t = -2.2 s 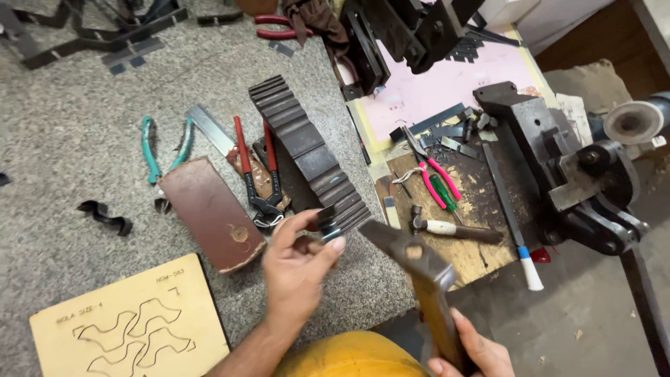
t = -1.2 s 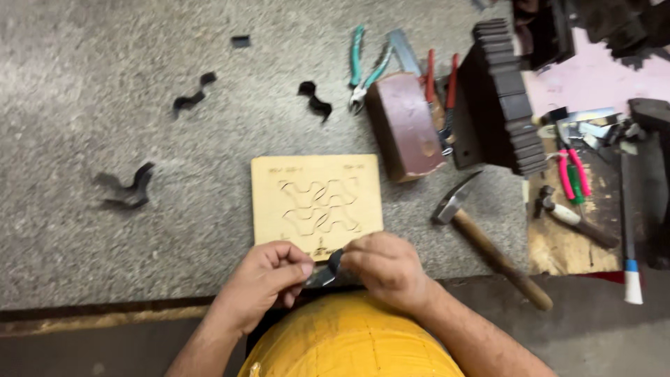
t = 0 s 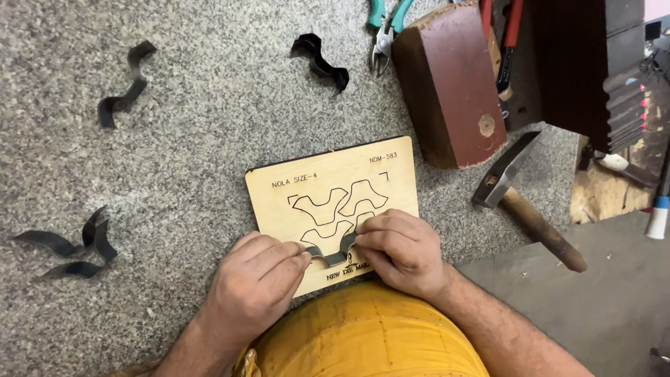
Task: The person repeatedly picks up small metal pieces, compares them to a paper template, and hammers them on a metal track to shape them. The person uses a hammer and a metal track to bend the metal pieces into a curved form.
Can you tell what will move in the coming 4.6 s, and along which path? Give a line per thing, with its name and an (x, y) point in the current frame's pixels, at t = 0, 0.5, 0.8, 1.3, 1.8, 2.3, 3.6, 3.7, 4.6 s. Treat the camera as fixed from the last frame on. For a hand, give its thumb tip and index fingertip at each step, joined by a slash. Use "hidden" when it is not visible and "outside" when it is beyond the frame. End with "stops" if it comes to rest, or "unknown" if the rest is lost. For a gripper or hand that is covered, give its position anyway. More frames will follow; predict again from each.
large wooden-handled hammer: (527, 216) (527, 216) (527, 216) (527, 216) (527, 216) (502, 225) (649, 130) (644, 139) (597, 210)
bent metal strip: (333, 258) (335, 255) (335, 258) (363, 279) (485, 317) (540, 168) (568, 72) (563, 79) (575, 103)
left hand: (306, 265)/(305, 259) (307, 260)/(305, 256) (308, 262)/(303, 262) (340, 296)/(318, 264) (466, 327)/(474, 309) (525, 177)/(527, 175) (551, 81)/(549, 78) (557, 77)/(555, 74) (553, 111)/(548, 112)
right hand: (358, 246)/(361, 241) (358, 248)/(361, 240) (358, 249)/(361, 242) (396, 273)/(404, 269) (500, 345)/(530, 353) (530, 256)/(551, 234) (655, 192)/outside (646, 191)/outside (587, 250)/(619, 201)

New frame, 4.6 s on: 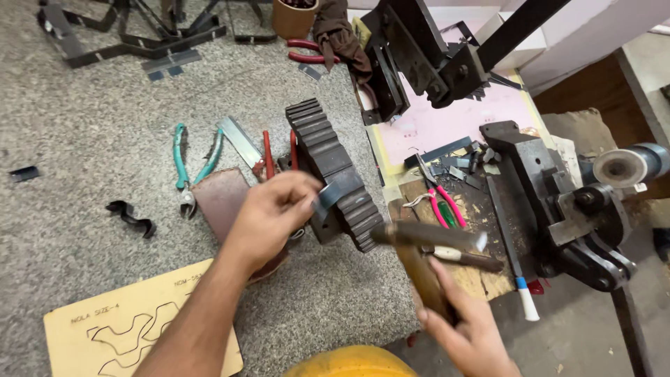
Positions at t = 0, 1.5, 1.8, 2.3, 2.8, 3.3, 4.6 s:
large wooden-handled hammer: (422, 276) (357, 304) (357, 304) (357, 304) (357, 304) (357, 304) (375, 355)
bent metal strip: (327, 198) (153, 367) (148, 367) (152, 359) (154, 356) (153, 358) (329, 185)
left hand: (312, 205)/(309, 207) (121, 363)/(117, 367) (115, 371)/(113, 369) (123, 363)/(122, 358) (122, 361)/(125, 352) (120, 365)/(119, 348) (322, 189)/(321, 192)
right hand: (424, 316)/(433, 265) (183, 348)/(174, 343) (188, 343)/(173, 340) (190, 340)/(171, 336) (187, 338)/(172, 334) (185, 347)/(176, 342) outside/(376, 341)

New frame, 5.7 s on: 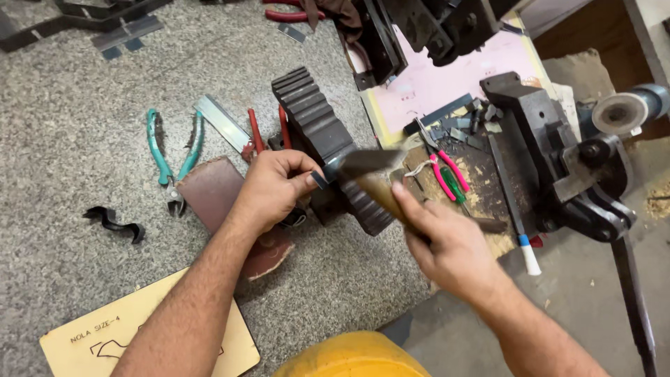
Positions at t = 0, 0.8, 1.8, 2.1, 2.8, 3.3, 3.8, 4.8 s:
large wooden-handled hammer: (386, 196) (397, 200) (399, 188) (433, 243) (361, 273) (376, 284) stops
bent metal strip: (327, 174) (330, 181) (326, 178) (311, 196) outside outside (168, 374) (175, 365)
left hand: (321, 179)/(322, 183) (320, 184)/(321, 186) (316, 183)/(316, 188) (297, 209)/(302, 207) outside outside/(144, 367) outside (137, 376)/(134, 353)
right hand: (412, 237)/(398, 188) (415, 233)/(407, 181) (414, 232)/(408, 181) (425, 274)/(440, 228) (355, 307)/(360, 281) (201, 367)/(197, 359) (208, 346)/(189, 348) (220, 346)/(196, 342)

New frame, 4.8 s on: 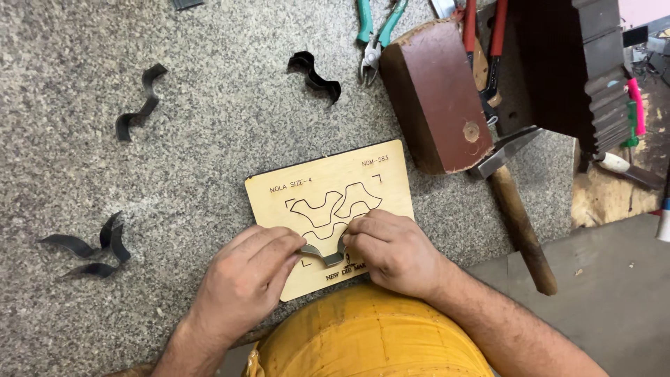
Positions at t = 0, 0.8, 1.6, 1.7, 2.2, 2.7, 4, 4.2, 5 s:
large wooden-handled hammer: (515, 214) (515, 214) (515, 214) (515, 214) (522, 253) (599, 236) (608, 224) (616, 247) (542, 215)
bent metal strip: (332, 258) (395, 296) (526, 241) (532, 204) (566, 152) (561, 135) (566, 138) (569, 148) (369, 287)
left hand: (298, 259)/(301, 238) (356, 300)/(366, 287) (522, 261)/(530, 224) (532, 235)/(532, 197) (566, 175)/(561, 142) (569, 151)/(556, 119) (578, 152)/(566, 119) (572, 170)/(560, 132) (348, 294)/(348, 278)
right hand: (366, 250)/(349, 241) (428, 285)/(424, 280) (636, 264)/(643, 249) (560, 251)/(580, 229) (554, 299)/(556, 270) (595, 289)/(617, 247) (603, 280)/(642, 241) (600, 288)/(648, 259) (471, 301)/(484, 282)

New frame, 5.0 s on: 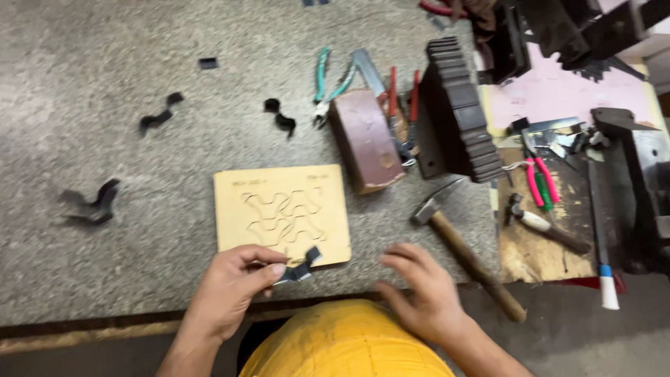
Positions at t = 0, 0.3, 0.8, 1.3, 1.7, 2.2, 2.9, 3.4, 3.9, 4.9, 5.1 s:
bent metal strip: (299, 269) (284, 261) (262, 229) (259, 225) (260, 227) (263, 227) (275, 223) (275, 226) (274, 224) (305, 222) (373, 211)
left hand: (278, 269)/(283, 260) (268, 253)/(272, 249) (245, 222)/(246, 216) (242, 219)/(245, 213) (242, 221)/(245, 211) (239, 218)/(246, 205) (253, 222)/(254, 226) (260, 227)/(253, 227) (255, 224)/(250, 227) (282, 227)/(297, 212) (348, 224)/(360, 213)
right hand: (381, 286)/(385, 260) (297, 271)/(284, 259) (283, 235)/(268, 225) (282, 236)/(267, 226) (284, 237)/(268, 227) (287, 238)/(274, 229) (291, 237)/(273, 223) (298, 225)/(298, 212) (300, 224)/(295, 216) (365, 229)/(371, 216) (442, 246)/(450, 237)

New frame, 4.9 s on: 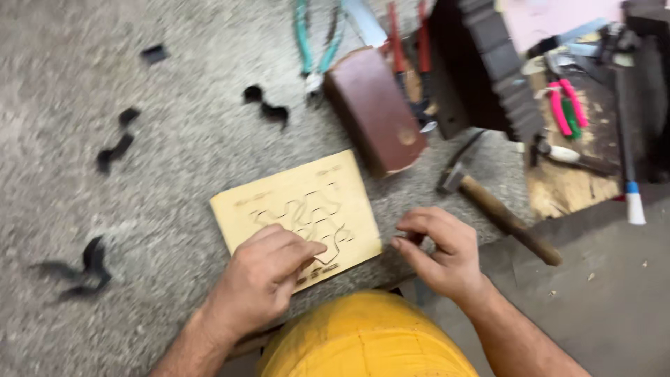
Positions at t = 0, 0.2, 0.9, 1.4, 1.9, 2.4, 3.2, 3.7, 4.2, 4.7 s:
bent metal strip: (330, 258) (408, 233) (630, 98) (603, 83) (597, 82) (592, 81) (451, 168) (293, 266) (288, 250) (284, 243)
long steel cutter lever: hidden hidden outside outside (664, 292) (655, 290) outside hidden hidden hidden
left hand: (304, 267)/(318, 251) (381, 253)/(395, 241) (616, 100)/(630, 96) (592, 79)/(606, 77) (583, 81)/(598, 80) (576, 80)/(591, 79) outside (278, 265)/(273, 260) (262, 256)/(264, 251) (260, 252)/(264, 241)
right hand: (396, 241)/(401, 228) (479, 234)/(487, 225) (644, 261)/outside (663, 289)/outside (647, 291)/(649, 298) (639, 289)/(638, 294) (669, 203)/outside (419, 269)/(419, 255) (310, 234)/(305, 227) (311, 233)/(307, 224)

